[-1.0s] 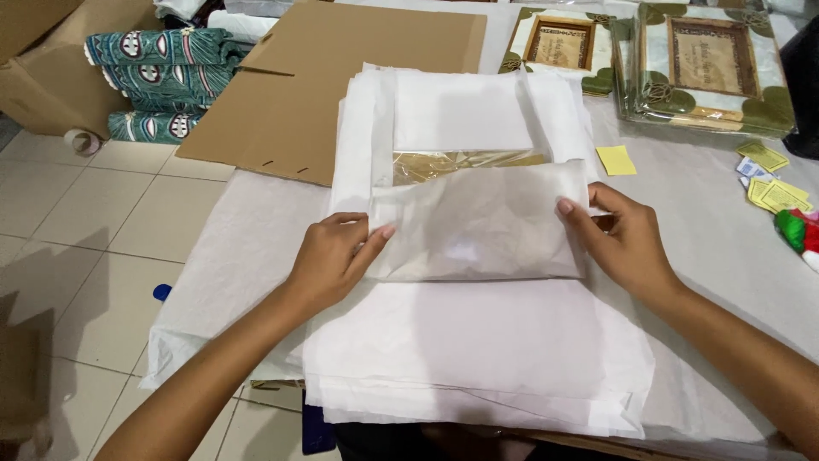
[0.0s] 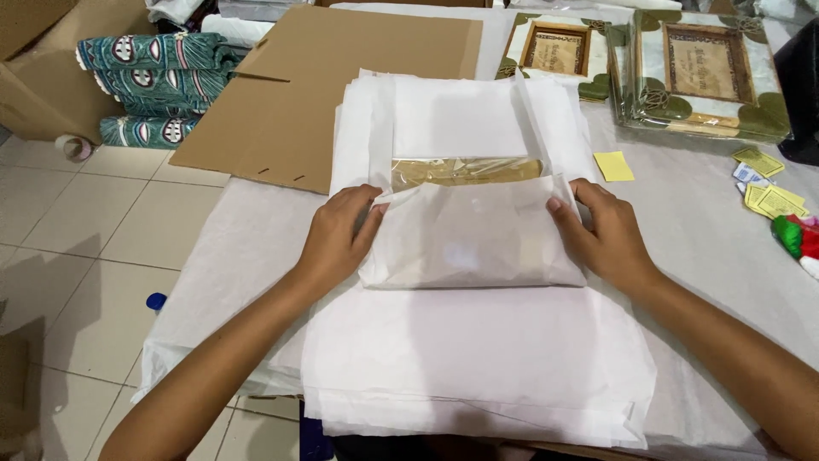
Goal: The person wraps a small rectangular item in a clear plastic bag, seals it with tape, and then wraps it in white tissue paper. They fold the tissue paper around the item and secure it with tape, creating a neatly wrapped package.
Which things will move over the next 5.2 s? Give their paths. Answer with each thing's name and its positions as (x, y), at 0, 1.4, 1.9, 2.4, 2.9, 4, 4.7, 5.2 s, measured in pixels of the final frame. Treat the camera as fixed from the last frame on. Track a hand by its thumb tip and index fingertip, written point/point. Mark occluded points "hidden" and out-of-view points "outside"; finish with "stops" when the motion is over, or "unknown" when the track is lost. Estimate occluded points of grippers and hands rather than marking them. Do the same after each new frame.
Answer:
left hand: (378, 205)/(385, 200) (393, 191)/(401, 176) (392, 197)/(382, 161) (395, 202)/(381, 161) (390, 196)/(384, 159) (389, 189)/(355, 132) (383, 190)/(391, 180) (380, 187)/(387, 175)
right hand: (558, 202)/(556, 205) (547, 192)/(533, 158) (542, 199)/(534, 156) (541, 202)/(538, 160) (541, 200)/(538, 158) (541, 196)/(541, 150) (543, 192)/(550, 161) (559, 194)/(541, 183)

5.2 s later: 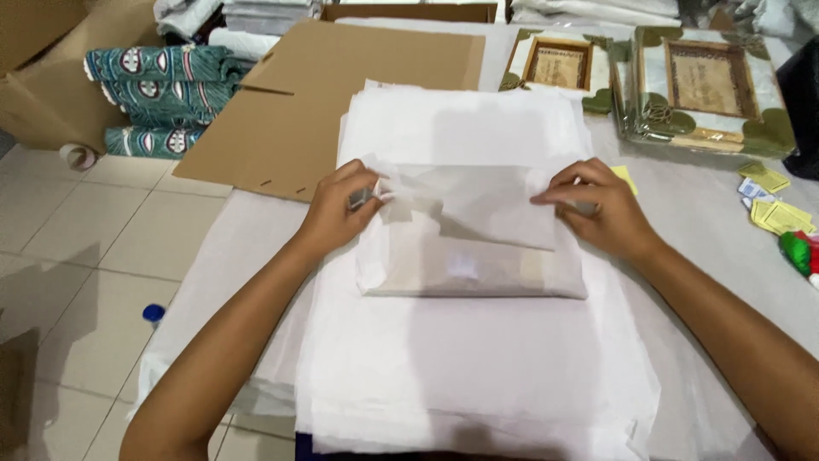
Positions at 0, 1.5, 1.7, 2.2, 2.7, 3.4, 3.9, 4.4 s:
left hand: (379, 199)/(386, 186) (473, 277)/(465, 238) (472, 275)/(458, 244) (474, 275)/(462, 238) (469, 270)/(449, 248) (387, 208)/(420, 196) (384, 241)/(387, 231) (403, 256)/(389, 233)
right hand: (560, 207)/(541, 196) (563, 236)/(532, 205) (559, 243)/(526, 212) (539, 246)/(514, 224) (511, 292)/(513, 233) (507, 296)/(512, 233) (505, 296)/(511, 237) (477, 310)/(452, 270)

